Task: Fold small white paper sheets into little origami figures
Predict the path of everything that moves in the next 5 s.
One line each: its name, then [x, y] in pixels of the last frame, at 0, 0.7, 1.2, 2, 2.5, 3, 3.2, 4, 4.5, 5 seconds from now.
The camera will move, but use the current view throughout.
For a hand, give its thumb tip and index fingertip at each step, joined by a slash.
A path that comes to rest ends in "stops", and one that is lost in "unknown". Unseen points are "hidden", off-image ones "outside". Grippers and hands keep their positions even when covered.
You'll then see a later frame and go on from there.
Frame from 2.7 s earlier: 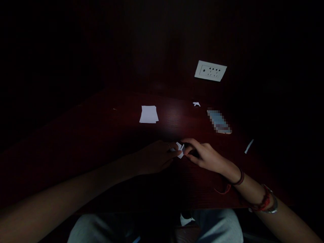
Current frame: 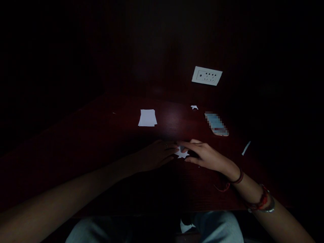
left hand: [174, 157]/[181, 151] [170, 162]/[180, 156] [172, 164]/[182, 158] [170, 162]/[181, 157] [167, 159]/[183, 157] [166, 161]/[181, 158] [167, 160]/[181, 157] [165, 156]/[180, 155] [165, 156]/[178, 154] [166, 161]/[180, 157]
right hand: [187, 161]/[178, 143] [185, 154]/[178, 139] [185, 152]/[178, 139] [182, 151]/[177, 142] [189, 156]/[179, 145] [189, 159]/[178, 146] [192, 159]/[181, 144] [190, 157]/[180, 139] [188, 157]/[181, 137] [188, 158]/[179, 139]

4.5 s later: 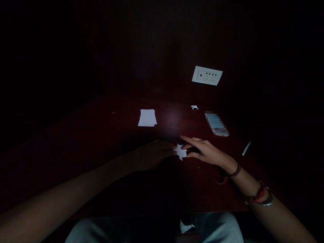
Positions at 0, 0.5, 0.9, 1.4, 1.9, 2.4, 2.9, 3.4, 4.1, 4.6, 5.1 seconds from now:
left hand: [165, 157]/[178, 155] [165, 161]/[180, 157] [162, 159]/[181, 158] [165, 158]/[182, 157] [165, 159]/[181, 157] [162, 159]/[181, 158] [163, 160]/[180, 158] [163, 160]/[182, 159] [164, 161]/[182, 160] [161, 157]/[182, 159] [159, 156]/[178, 157]
right hand: [188, 157]/[181, 137] [187, 159]/[179, 139] [187, 159]/[178, 144] [188, 162]/[179, 149] [186, 157]/[179, 154] [184, 153]/[180, 146] [184, 159]/[179, 145] [183, 153]/[179, 145] [184, 152]/[180, 142] [188, 158]/[177, 151] [192, 146]/[186, 136]

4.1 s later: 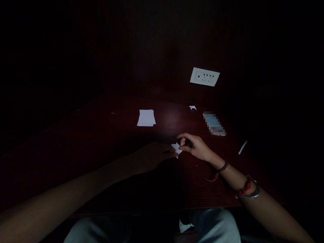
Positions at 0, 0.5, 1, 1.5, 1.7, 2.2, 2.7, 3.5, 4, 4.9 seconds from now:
left hand: [162, 158]/[178, 157] [158, 154]/[178, 155] [156, 153]/[174, 154] [159, 155]/[176, 155] [159, 154]/[177, 155] [160, 155]/[176, 155] [161, 155]/[176, 155] stops
right hand: [180, 149]/[177, 140] [184, 155]/[174, 148] [188, 143]/[182, 134] [177, 144]/[174, 132] [179, 146]/[174, 131] [180, 148]/[173, 138] [182, 150]/[174, 138] [180, 147]/[172, 143] [183, 151]/[178, 149] [187, 151]/[182, 149]

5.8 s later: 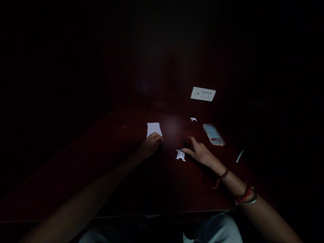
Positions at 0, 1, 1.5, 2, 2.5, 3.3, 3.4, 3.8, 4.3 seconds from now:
white origami figure: [181, 155] [184, 147] [191, 137] [194, 122] stops
white paper sheet: [154, 129] [154, 129] [154, 129] [154, 129] [154, 129] [153, 130] [153, 129] [158, 122] [154, 129]
left hand: [156, 143]/[164, 141] [157, 145]/[165, 143] [175, 135]/[178, 134] unknown
right hand: [183, 150]/[186, 137] [187, 153]/[180, 137] [195, 140]/[189, 127] [195, 120]/[194, 118] unknown

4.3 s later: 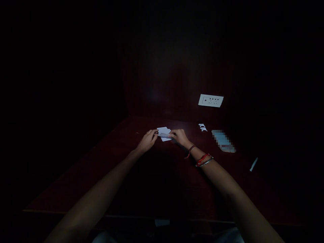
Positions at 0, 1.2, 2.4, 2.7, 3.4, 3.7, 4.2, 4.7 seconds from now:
white paper sheet: [165, 134] [195, 158] [196, 167] stops
left hand: [158, 134]/[159, 131] [186, 164]/[190, 157] [182, 161]/[187, 156] [180, 158]/[187, 154] [179, 161]/[187, 155] stops
right hand: [169, 136]/[168, 136] [203, 156]/[200, 147] [196, 160]/[188, 155] [195, 160]/[188, 157] [195, 159]/[190, 158] [195, 159]/[190, 159] [195, 159]/[190, 160] [195, 162]/[189, 160]

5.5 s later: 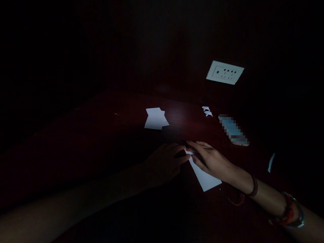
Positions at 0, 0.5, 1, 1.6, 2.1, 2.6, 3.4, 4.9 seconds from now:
white paper sheet: [204, 173] [203, 171] [207, 175] [219, 181] [224, 189] [206, 167] [219, 180] [210, 170]
left hand: [180, 164]/[192, 157] [179, 164]/[192, 157] [181, 165]/[193, 158] [196, 156]/[197, 159] [200, 164]/[204, 167] [183, 152]/[186, 157] [197, 161]/[200, 162] [196, 178]/[204, 172]
right hand: [196, 157]/[188, 142] [217, 170]/[207, 160] [199, 158]/[194, 140] [213, 161]/[210, 144] [212, 167]/[208, 147] [226, 152]/[222, 135] [216, 163]/[208, 150] [212, 162]/[208, 143]

